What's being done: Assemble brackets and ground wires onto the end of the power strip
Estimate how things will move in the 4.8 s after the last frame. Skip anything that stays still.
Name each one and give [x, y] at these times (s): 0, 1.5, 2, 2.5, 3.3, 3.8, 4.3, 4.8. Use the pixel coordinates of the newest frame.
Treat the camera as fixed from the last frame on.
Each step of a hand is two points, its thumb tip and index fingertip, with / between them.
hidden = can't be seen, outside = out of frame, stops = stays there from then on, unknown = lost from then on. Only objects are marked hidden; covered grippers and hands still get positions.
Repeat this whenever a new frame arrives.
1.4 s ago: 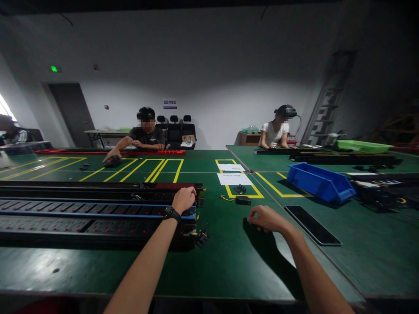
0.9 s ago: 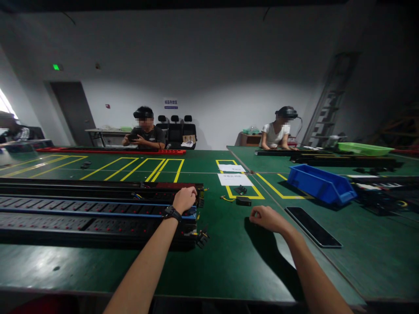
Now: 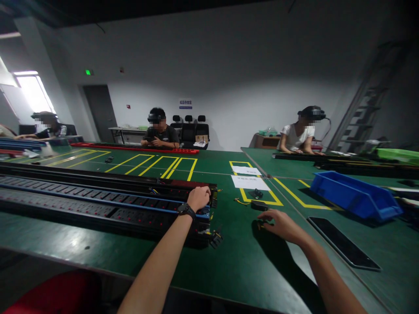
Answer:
yellow-green ground wire: [264, 223] hidden hidden hidden [220, 204] [220, 203] [218, 200] [211, 201]
left hand: [206, 194]/[210, 196] [207, 192]/[210, 195] [207, 192]/[211, 195] [207, 186]/[213, 186] [220, 204]/[220, 206] [215, 206]/[215, 206] [215, 196]/[212, 199] [211, 189]/[208, 194]
right hand: [267, 224]/[258, 219] [265, 222]/[259, 223] [268, 221]/[257, 217] [253, 217]/[251, 218] [223, 206]/[222, 205] [223, 207]/[220, 200] [231, 206]/[226, 198] [230, 208]/[225, 201]

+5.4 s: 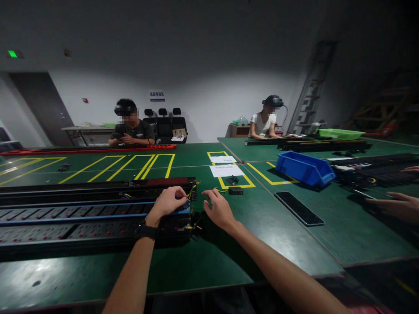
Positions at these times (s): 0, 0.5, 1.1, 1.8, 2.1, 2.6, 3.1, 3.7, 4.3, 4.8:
black metal bracket: [236, 191] [236, 191] [236, 191] [236, 191] [236, 191] [235, 191] [234, 191] [230, 187] [219, 191] [205, 200]
yellow-green ground wire: [191, 192] [193, 197] [191, 204] [192, 208] [192, 209] stops
left hand: [188, 199]/[186, 198] [187, 204]/[188, 204] [188, 203]/[188, 204] [194, 197]/[189, 203] [196, 195]/[191, 205] [195, 199]/[191, 205] [194, 199]/[191, 205] [194, 199]/[190, 206] [193, 203]/[191, 206] [193, 204]/[192, 206]
right hand: [207, 201]/[202, 195] [207, 203]/[202, 196] [206, 204]/[201, 198] [206, 205]/[200, 200] [205, 205]/[200, 200] [232, 189]/[235, 184] [237, 188]/[239, 194] [235, 186]/[233, 185] [225, 188]/[224, 189] [210, 204]/[209, 203]

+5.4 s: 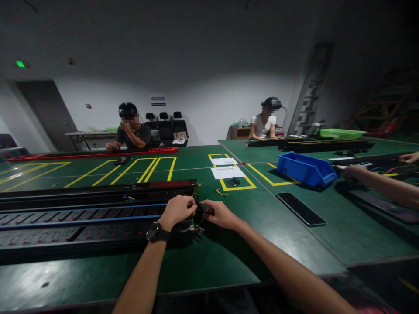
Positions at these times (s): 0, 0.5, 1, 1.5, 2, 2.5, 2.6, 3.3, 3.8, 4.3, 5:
left hand: [195, 205]/[193, 208] [195, 205]/[193, 209] [197, 197]/[193, 205] [196, 195]/[194, 206] [193, 195]/[189, 204] stops
right hand: [205, 216]/[198, 206] [207, 218]/[199, 208] [206, 219]/[197, 206] [207, 219]/[195, 204] [206, 219]/[196, 204] [206, 219]/[196, 204] [206, 219]/[196, 205] [205, 216]/[197, 206] [205, 216]/[197, 207] [205, 215]/[197, 208] [211, 201]/[209, 196]

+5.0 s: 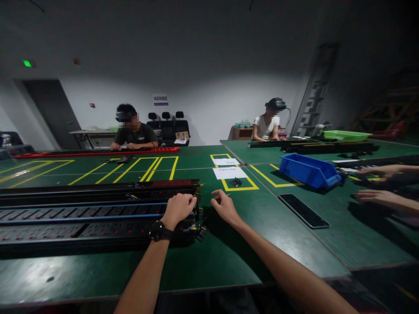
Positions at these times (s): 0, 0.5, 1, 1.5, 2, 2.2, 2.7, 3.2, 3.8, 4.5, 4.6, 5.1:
black metal bracket: [237, 182] [237, 182] [237, 182] [237, 182] [237, 182] [237, 182] [236, 182] [235, 181] [208, 183] [206, 181] [205, 181] [202, 185]
yellow-green ground wire: [226, 194] [216, 190] [208, 187] [202, 185] [202, 187] [201, 186] [207, 190] stops
right hand: [213, 201]/[211, 196] [217, 188]/[218, 191] unknown

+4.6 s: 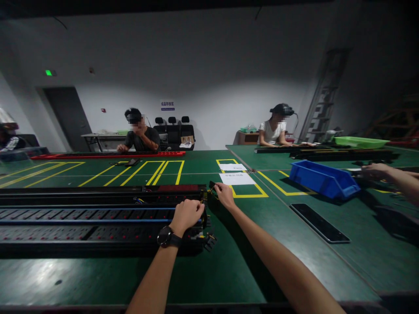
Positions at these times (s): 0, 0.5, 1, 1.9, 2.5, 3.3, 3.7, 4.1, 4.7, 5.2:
black metal bracket: [205, 219] [205, 219] [205, 219] [207, 215] [236, 201] [244, 198] [245, 199] stops
black metal bracket: [209, 242] [209, 242] [209, 242] [209, 242] [209, 242] [209, 242] [209, 242] [216, 235] [236, 206] [243, 206]
yellow-green ground wire: hidden hidden hidden [207, 209] [239, 195] [244, 209] [246, 217] stops
left hand: [203, 205]/[199, 212] [203, 204]/[199, 212] [202, 204]/[199, 212] [200, 207]/[199, 212] [205, 213]/[204, 214] [211, 205]/[212, 207] [208, 199]/[206, 206] [205, 201]/[203, 209] stops
right hand: [216, 185]/[213, 185] [213, 188]/[210, 188] [211, 191]/[211, 191] [207, 213]/[203, 210] [240, 199]/[239, 196] [245, 197]/[247, 197] [237, 197]/[235, 196] [224, 237]/[220, 234] [238, 202]/[238, 205] [205, 231]/[206, 234]

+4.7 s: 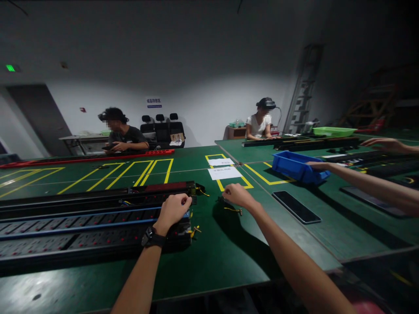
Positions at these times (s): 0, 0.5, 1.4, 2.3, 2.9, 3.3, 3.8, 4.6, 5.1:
yellow-green ground wire: [204, 194] [204, 194] [204, 194] [204, 194] [204, 194] [204, 194] [204, 194] [197, 189] hidden
right hand: [224, 196]/[224, 199] [192, 227]/[193, 230] [200, 210]/[202, 211] [200, 193]/[200, 195] [230, 187]/[230, 186] [224, 185]/[226, 180] [217, 194]/[218, 191] [203, 191]/[204, 194] [204, 193]/[206, 196]

